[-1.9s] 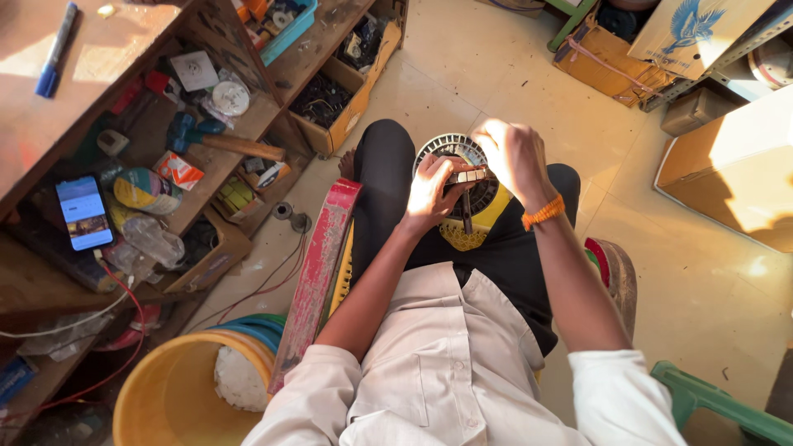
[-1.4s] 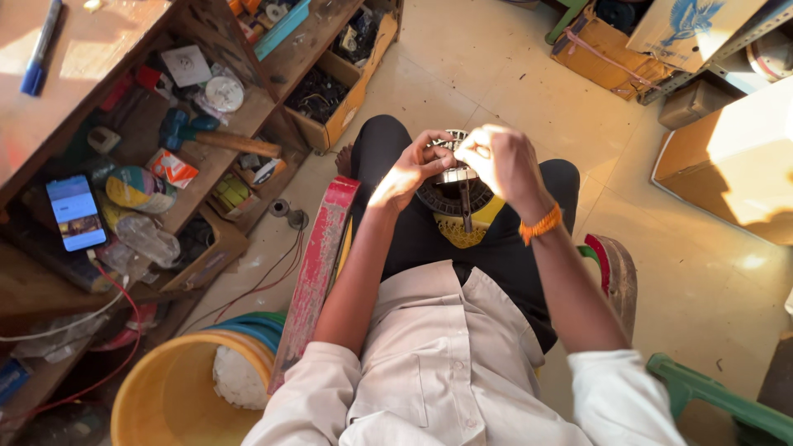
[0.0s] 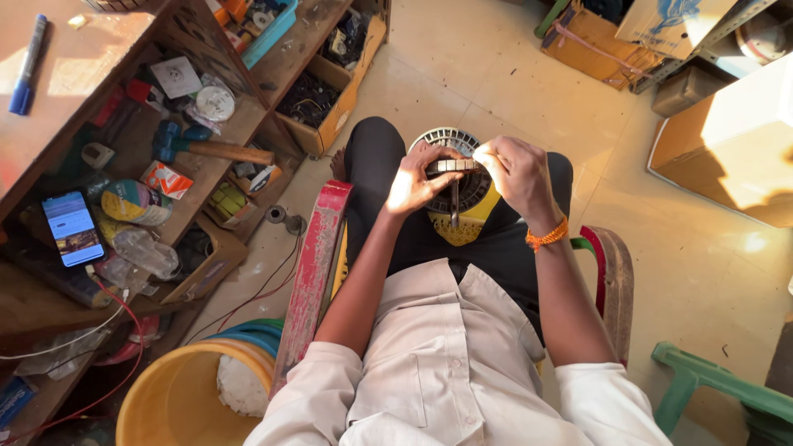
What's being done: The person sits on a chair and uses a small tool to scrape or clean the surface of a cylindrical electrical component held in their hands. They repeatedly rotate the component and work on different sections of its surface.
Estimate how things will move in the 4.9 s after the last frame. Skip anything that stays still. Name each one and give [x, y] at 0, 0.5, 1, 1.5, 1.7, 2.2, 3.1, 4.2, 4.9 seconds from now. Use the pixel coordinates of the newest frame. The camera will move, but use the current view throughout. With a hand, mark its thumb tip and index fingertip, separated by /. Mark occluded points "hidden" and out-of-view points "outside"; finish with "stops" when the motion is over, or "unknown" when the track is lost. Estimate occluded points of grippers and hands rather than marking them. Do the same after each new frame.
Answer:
left hand: [461, 178]/[458, 158] [446, 148]/[442, 113] [449, 150]/[450, 146] [449, 185]/[447, 150] [453, 178]/[446, 158] [452, 179]/[455, 156] [467, 177]/[459, 157] [461, 176]/[457, 156] [458, 156]/[461, 152]
right hand: [483, 153]/[488, 154] [459, 139]/[462, 134] [459, 179]/[465, 184] [465, 200]/[467, 204] [466, 199]/[467, 202] [467, 195]/[471, 200] [498, 204]/[502, 202] [466, 125]/[468, 126] [459, 181]/[466, 182]

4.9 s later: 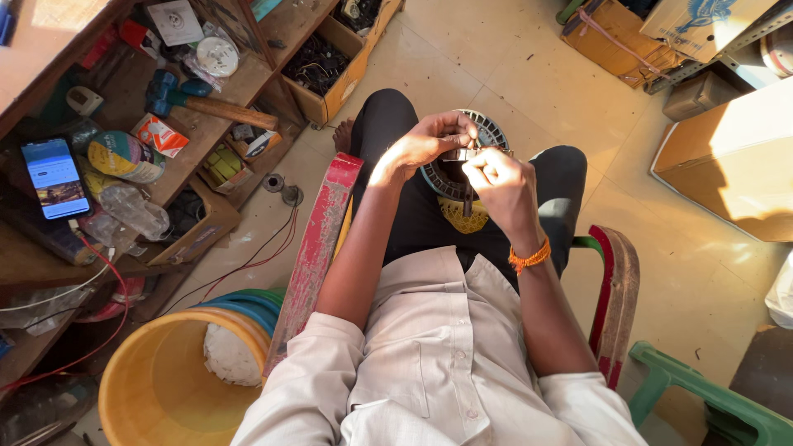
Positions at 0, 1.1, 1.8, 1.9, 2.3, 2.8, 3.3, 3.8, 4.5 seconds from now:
left hand: [472, 139]/[475, 135] [471, 160]/[470, 137] [460, 147]/[465, 133] [459, 148]/[461, 138] [461, 146]/[461, 139] [466, 167]/[465, 143] [466, 167]/[463, 149] [452, 142]/[454, 123] [452, 147]/[449, 143]
right hand: [471, 166]/[478, 168] [488, 123]/[489, 122] [460, 154]/[473, 154] [463, 164]/[471, 165] [463, 191]/[462, 194] [506, 186]/[507, 184] [481, 113]/[484, 114] [465, 145]/[472, 142] [457, 187]/[458, 192]

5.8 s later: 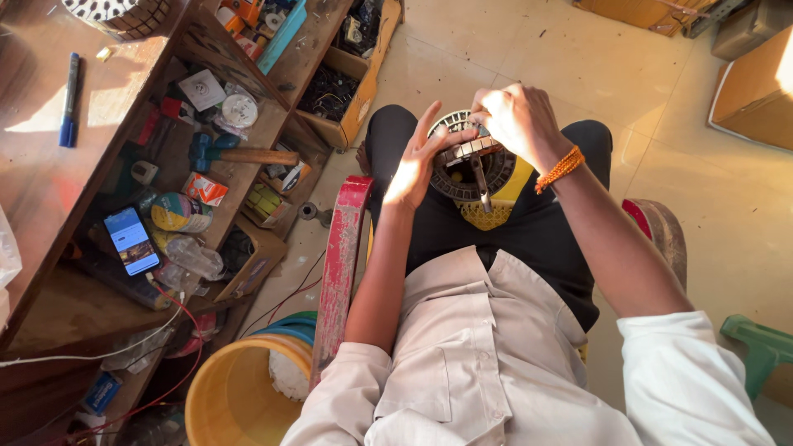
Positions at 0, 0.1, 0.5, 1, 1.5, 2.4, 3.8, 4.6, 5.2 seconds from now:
left hand: [443, 130]/[442, 105] [460, 134]/[445, 104] [466, 146]/[464, 140] [486, 166]/[479, 144] [487, 166]/[480, 145] [467, 147]/[470, 129] [470, 140]/[465, 116] [489, 163]/[482, 141] [488, 166]/[482, 147]
right hand: [474, 113]/[478, 111] [473, 117]/[476, 113] [469, 166]/[474, 165] [497, 189]/[497, 187] [493, 129]/[496, 129] [487, 188]/[489, 190] [478, 135]/[482, 133] [523, 184]/[522, 181] [495, 129]/[497, 130]

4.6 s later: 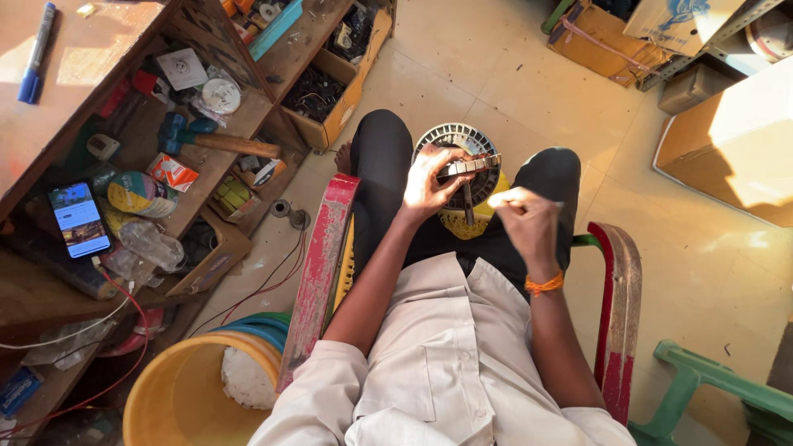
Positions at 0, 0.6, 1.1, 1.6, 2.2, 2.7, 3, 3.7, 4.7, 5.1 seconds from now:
left hand: [471, 177]/[466, 155] [469, 179]/[466, 161] [448, 156]/[441, 128] [458, 167]/[457, 155] [473, 179]/[468, 159] [471, 178]/[465, 158] [455, 152]/[441, 116] [454, 159]/[455, 144] [472, 179]/[462, 149] [456, 157]/[456, 140]
right hand: [500, 200]/[499, 197] [482, 144]/[483, 145] [462, 141]/[466, 143] [468, 186]/[472, 189] [511, 194]/[511, 192] [481, 124]/[482, 126] [464, 135]/[465, 137] [474, 198]/[476, 199] [479, 129]/[483, 129] [467, 157]/[472, 155]

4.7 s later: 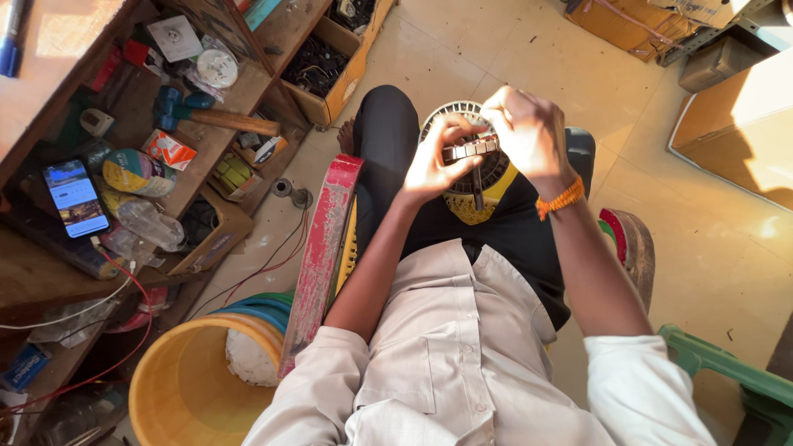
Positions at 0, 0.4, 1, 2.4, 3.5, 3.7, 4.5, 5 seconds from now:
left hand: [480, 160]/[470, 129] [464, 136]/[464, 118] [496, 163]/[493, 134] [474, 139]/[475, 127] [480, 160]/[477, 139] [467, 142]/[451, 91] [473, 163]/[473, 129] [480, 160]/[476, 140]
right hand: [489, 108]/[494, 107] [475, 137]/[481, 135] [496, 182]/[502, 183] [479, 155]/[487, 157] [498, 116]/[498, 118] [482, 105]/[485, 105] [487, 190]/[493, 191] [511, 155]/[511, 153]

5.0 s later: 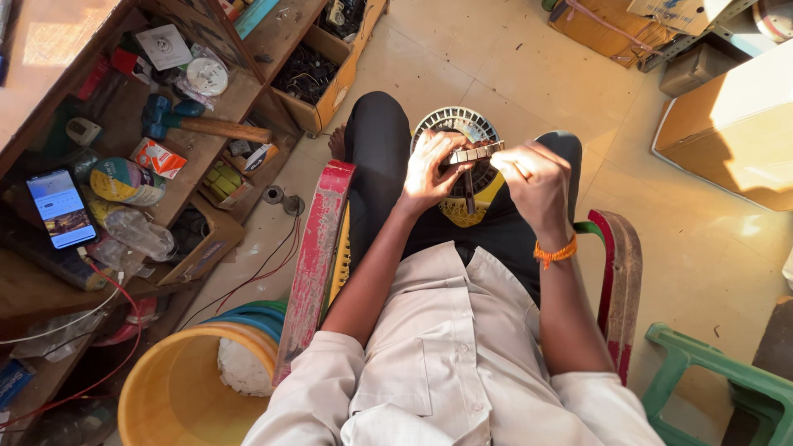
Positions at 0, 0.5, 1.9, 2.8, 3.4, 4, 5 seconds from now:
thin copper-coloured wire tool: hidden hidden [492, 161] [479, 176] [472, 185] hidden hidden
left hand: [470, 165]/[466, 145] [472, 161]/[466, 141] [473, 165]/[470, 147] [457, 140]/[459, 122] [473, 166]/[467, 147] [469, 166]/[464, 145] [456, 151]/[457, 138]
right hand: [501, 159]/[501, 157] [480, 115]/[483, 113] [508, 163]/[508, 161] [460, 145]/[472, 147] [482, 192]/[486, 195] [483, 124]/[485, 122] [464, 178]/[470, 178]

